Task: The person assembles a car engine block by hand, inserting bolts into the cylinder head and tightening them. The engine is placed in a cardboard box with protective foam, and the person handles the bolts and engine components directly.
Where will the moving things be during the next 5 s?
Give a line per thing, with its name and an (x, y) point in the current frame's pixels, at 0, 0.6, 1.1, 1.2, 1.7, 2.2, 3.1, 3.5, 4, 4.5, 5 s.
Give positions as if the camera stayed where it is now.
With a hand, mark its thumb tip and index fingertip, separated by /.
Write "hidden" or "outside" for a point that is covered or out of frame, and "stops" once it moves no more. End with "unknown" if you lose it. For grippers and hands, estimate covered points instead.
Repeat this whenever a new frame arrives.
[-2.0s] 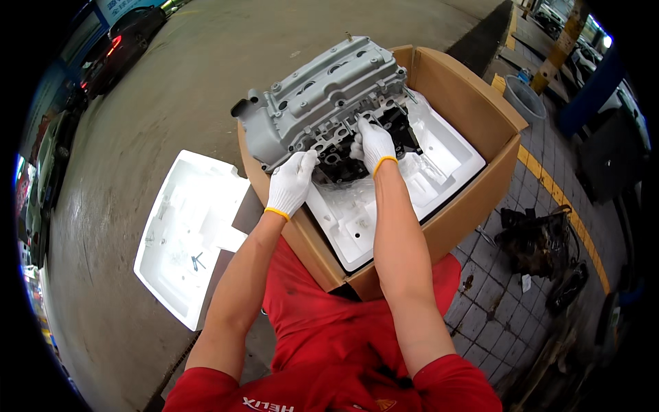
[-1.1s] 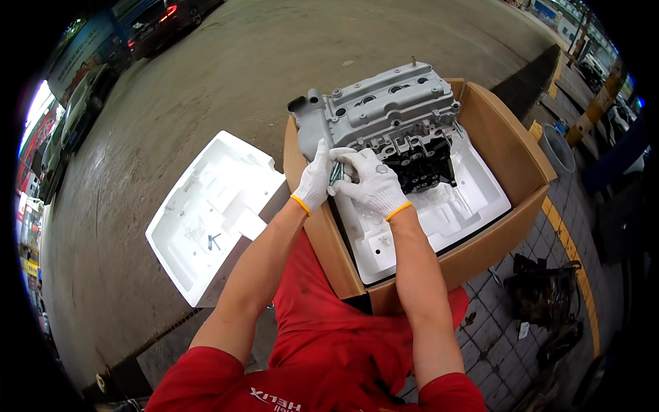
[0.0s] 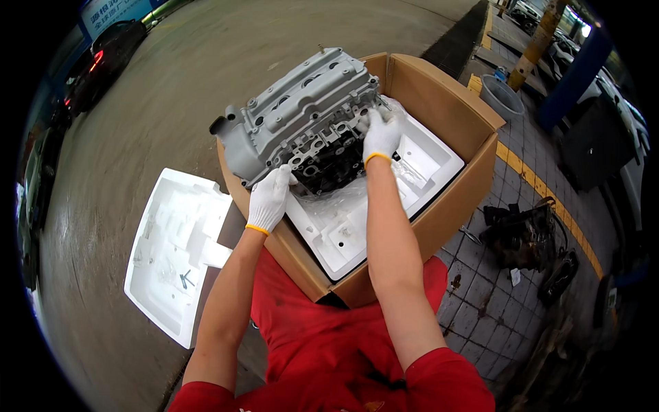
handful of silver bolts: hidden hidden hidden (271, 187) (285, 208) hidden hidden hidden hidden hidden hidden
left hand: (285, 166)/(291, 182) (281, 166)/(290, 185) (267, 159)/(285, 178) (259, 156)/(284, 172) (259, 179)/(285, 175) (284, 185)/(289, 176) stops
right hand: (371, 110)/(377, 107) (357, 116)/(361, 114) (357, 111)/(356, 115) (358, 113)/(356, 119) (365, 110)/(354, 122) (367, 109)/(360, 124) (361, 113)/(356, 119) (364, 111)/(353, 124) (361, 113)/(363, 119) stops

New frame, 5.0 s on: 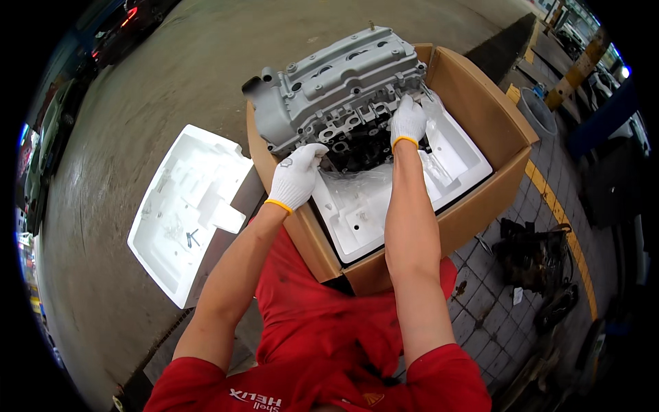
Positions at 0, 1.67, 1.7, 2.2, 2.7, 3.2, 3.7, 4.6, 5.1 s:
silver threaded bolt: hidden hidden hidden hidden (335, 136) (349, 133) (350, 139) (364, 148) (370, 144)
left hand: (316, 159)/(323, 150) (300, 141)/(306, 132) (300, 140)/(305, 130) (298, 143)/(305, 133) (303, 150)/(311, 141) (314, 150)/(323, 140) stops
right hand: (406, 94)/(400, 106) (305, 166)/(308, 159) (302, 167)/(304, 160) (310, 155)/(310, 151) (333, 145)/(333, 136) (345, 139)/(346, 132) (346, 143)/(346, 140) (374, 127)/(363, 129) (373, 137)/(366, 138)

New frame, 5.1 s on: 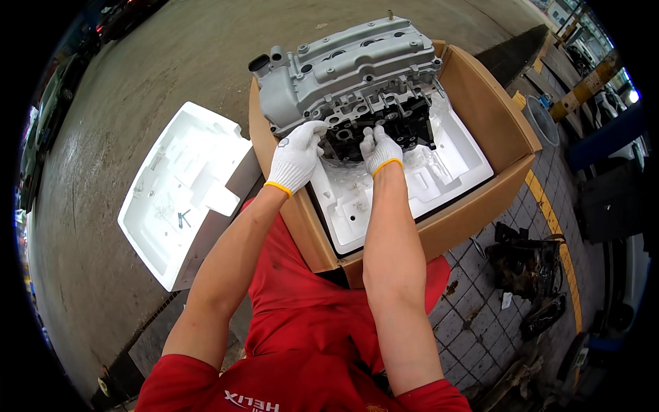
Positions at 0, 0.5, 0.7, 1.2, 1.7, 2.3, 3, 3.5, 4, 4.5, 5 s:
silver threaded bolt: (374, 134) (370, 131) (357, 127) (359, 121) stops
right hand: (378, 127)/(371, 128) (371, 128)/(364, 128) (361, 128)/(360, 123) (360, 126)/(363, 122) (355, 125)/(358, 122) (363, 119)/(354, 127) (365, 118)/(354, 127) (355, 118)/(355, 127) (355, 120)/(354, 124) (358, 118)/(354, 127) (366, 119)/(351, 127)

